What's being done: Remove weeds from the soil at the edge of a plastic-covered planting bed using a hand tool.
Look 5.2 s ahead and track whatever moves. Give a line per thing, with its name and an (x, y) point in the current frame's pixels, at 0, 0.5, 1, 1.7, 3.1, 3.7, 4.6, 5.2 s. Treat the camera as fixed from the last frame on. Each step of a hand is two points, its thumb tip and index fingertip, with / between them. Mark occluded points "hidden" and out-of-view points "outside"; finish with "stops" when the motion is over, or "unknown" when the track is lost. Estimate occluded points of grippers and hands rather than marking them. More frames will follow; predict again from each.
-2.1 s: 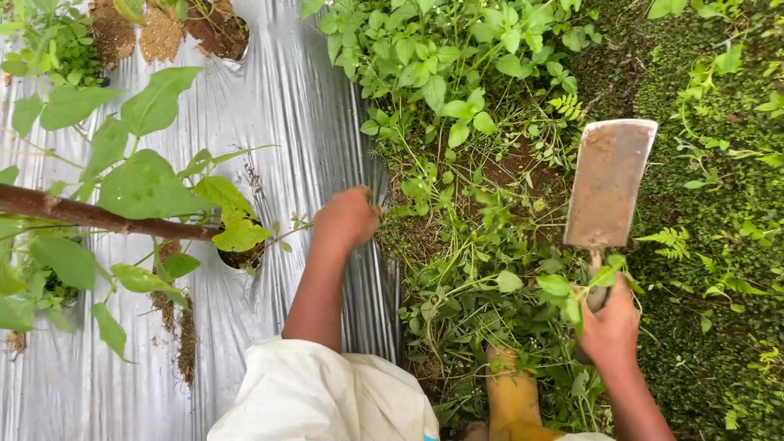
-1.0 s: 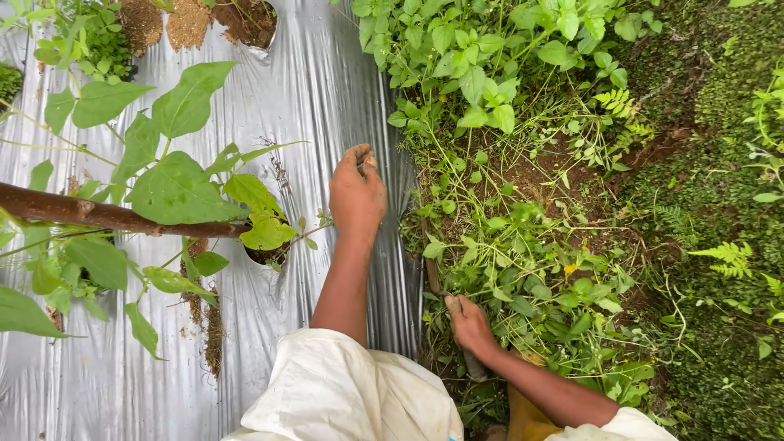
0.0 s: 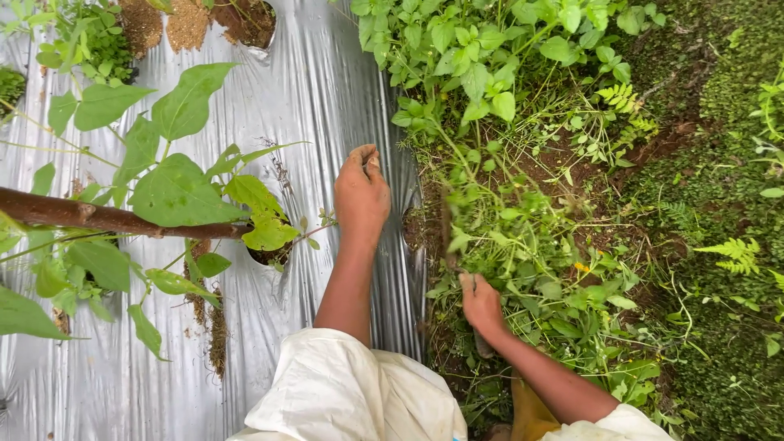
rusty cleaver-like weeding blade: (454, 267) (440, 276) (451, 276) (461, 274) (456, 184) (460, 184) (508, 219) (547, 230)
bunch of cut green weeds: (529, 269) (533, 281) (540, 279) (550, 275) (536, 261) (536, 261) (517, 288) (511, 300)
left hand: (369, 162)/(372, 152) (368, 164)/(372, 152) (371, 166)/(376, 154) (377, 169)/(381, 157) (362, 177)/(361, 161) (370, 183)/(368, 161) (377, 185)/(377, 164) (396, 187)/(392, 177)
right hand: (460, 276)/(471, 277) (453, 294)/(462, 290) (460, 296)/(473, 297) (469, 294)/(484, 298) (461, 192)/(472, 197) (463, 193)/(471, 200) (516, 263)/(524, 246) (544, 268)/(556, 254)

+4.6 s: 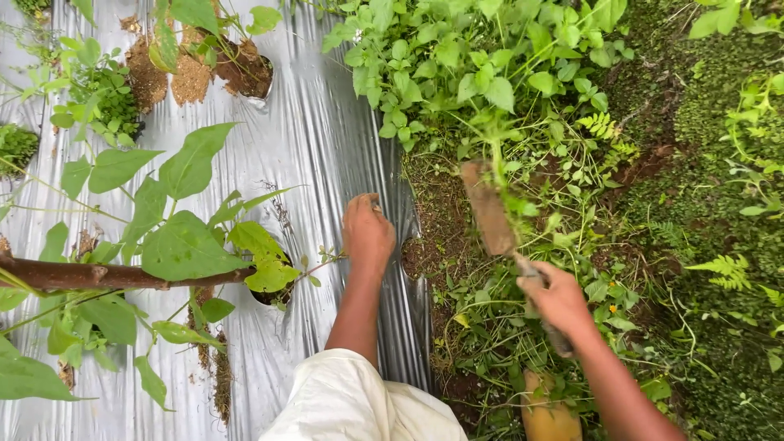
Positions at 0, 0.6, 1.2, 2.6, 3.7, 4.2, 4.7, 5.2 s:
rusty cleaver-like weeding blade: (506, 245) (546, 252) (548, 271) (519, 288) (518, 292) (517, 293) (516, 297) (513, 300)
bunch of cut green weeds: (521, 312) (528, 361) stops
left hand: (376, 219)/(375, 199) (394, 220)/(390, 210) (460, 241)/(425, 216) (478, 214)/(395, 175) (464, 214)/(444, 206) (464, 217)/(454, 220) (460, 222)/(460, 222) (459, 221)/(453, 234)
right hand: (517, 288)/(523, 270) (546, 290)/(557, 275) (560, 307)/(558, 284) (538, 342)/(543, 309) (536, 349)/(537, 314) stops

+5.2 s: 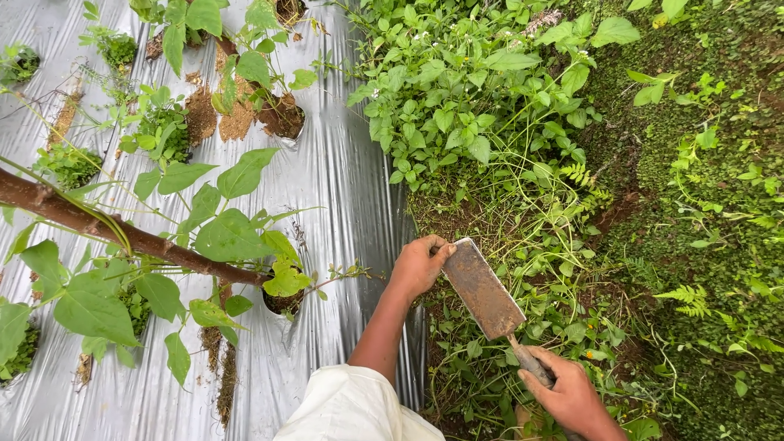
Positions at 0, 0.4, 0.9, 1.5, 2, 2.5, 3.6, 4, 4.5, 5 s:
rusty cleaver-like weeding blade: (503, 327) (503, 326) (503, 327) (504, 327) (503, 327) (504, 328) (570, 309) (587, 321) (581, 325) (604, 333)
left hand: (453, 246)/(448, 258) (452, 248)/(446, 259) (452, 247)/(447, 258) (454, 247)/(445, 259) (455, 248)/(445, 259) (455, 248)/(444, 260) (449, 277)/(439, 274) (471, 306)/(448, 274) (495, 341)/(466, 279) (500, 343)/(469, 278)
right hand: (521, 377)/(525, 348) (523, 376)/(522, 348) (522, 377)/(523, 349) (523, 378)/(524, 350) (523, 377)/(525, 349) (523, 376)/(526, 349) (559, 334)/(564, 325) (570, 346)/(576, 343) (566, 355)/(581, 343) (584, 359)/(598, 352)

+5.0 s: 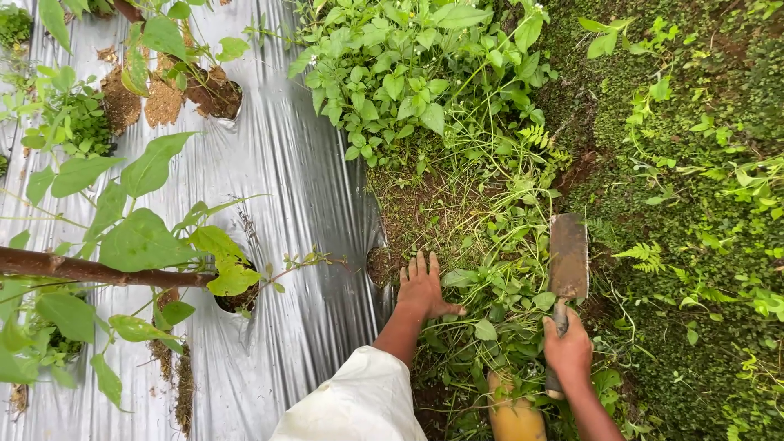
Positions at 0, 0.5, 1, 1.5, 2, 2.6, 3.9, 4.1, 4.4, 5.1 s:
rusty cleaver-like weeding blade: (566, 294) (563, 276) (541, 270) (516, 264) (522, 253) (512, 268) (495, 221) (510, 212) (511, 211) (487, 211)
bunch of cut green weeds: (492, 316) (492, 316) (492, 316) (492, 316) (476, 311) (479, 320) (464, 314) stops
left hand: (465, 315)/(432, 252) (464, 312)/(429, 248) (457, 312)/(427, 244) (454, 308)/(427, 266) (448, 303)/(442, 300) (444, 331)/(446, 323) (438, 281)/(417, 237) (439, 281)/(423, 240) (442, 276)/(443, 247) (439, 264)/(421, 216)
right hand: (548, 321)/(561, 312) (547, 308)/(557, 294) (530, 298)/(534, 286) (510, 294)/(520, 279) (514, 278)/(518, 266) (514, 298)/(509, 284) (486, 247)/(488, 233) (502, 228)/(506, 220) (503, 229)/(509, 221) (482, 228)/(487, 215)

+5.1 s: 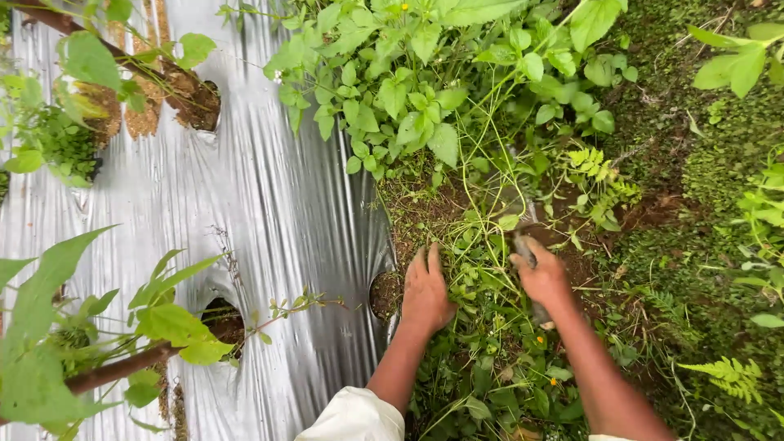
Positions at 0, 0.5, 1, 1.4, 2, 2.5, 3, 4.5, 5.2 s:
rusty cleaver-like weeding blade: (518, 239) (524, 217) (497, 229) (506, 200) (487, 205) (481, 225) (489, 282) (629, 244) (535, 277)
bunch of cut green weeds: (484, 337) (484, 337) (484, 337) (484, 337) (471, 329) (473, 331) (476, 333) (499, 342) (466, 322)
left hand: (451, 309)/(433, 247) (435, 269)/(426, 258) (426, 274)/(407, 249) (434, 277)/(420, 271) (424, 275)/(416, 268) (428, 276)/(415, 266) (430, 283)/(419, 274) (469, 307)/(455, 287) (464, 388)/(444, 370)
right hand: (509, 262)/(518, 242) (519, 247)/(526, 234) (504, 245)/(499, 229) (490, 229)/(505, 212) (476, 233)/(488, 214) (489, 248)/(483, 227) (508, 304)/(501, 281) (587, 282)/(613, 265) (526, 306)/(538, 283)

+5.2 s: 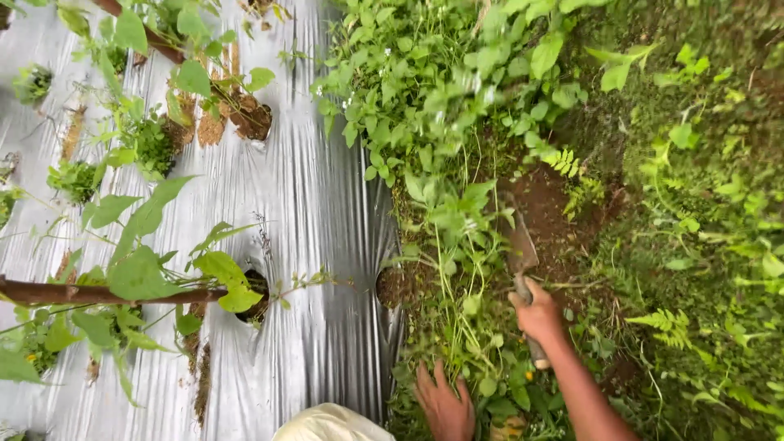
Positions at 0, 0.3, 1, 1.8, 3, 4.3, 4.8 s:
rusty cleaver-like weeding blade: (522, 269) (511, 277) (496, 258) (499, 306) (490, 273) (463, 295) (481, 264)
bunch of cut green weeds: (466, 325) (467, 312) (459, 303) (441, 321) (471, 376) (521, 406) (521, 406)
left hand: (458, 378)/(440, 360) (466, 368)/(437, 354) (475, 363)/(447, 359) (426, 256)/(397, 223) (478, 432)/(461, 403) unknown
right hand: (513, 293)/(526, 278) (512, 304)/(517, 286) (508, 280)/(504, 262) (518, 333)/(510, 317) (498, 291)/(509, 285) (479, 307)/(479, 306) (497, 271)/(495, 279)

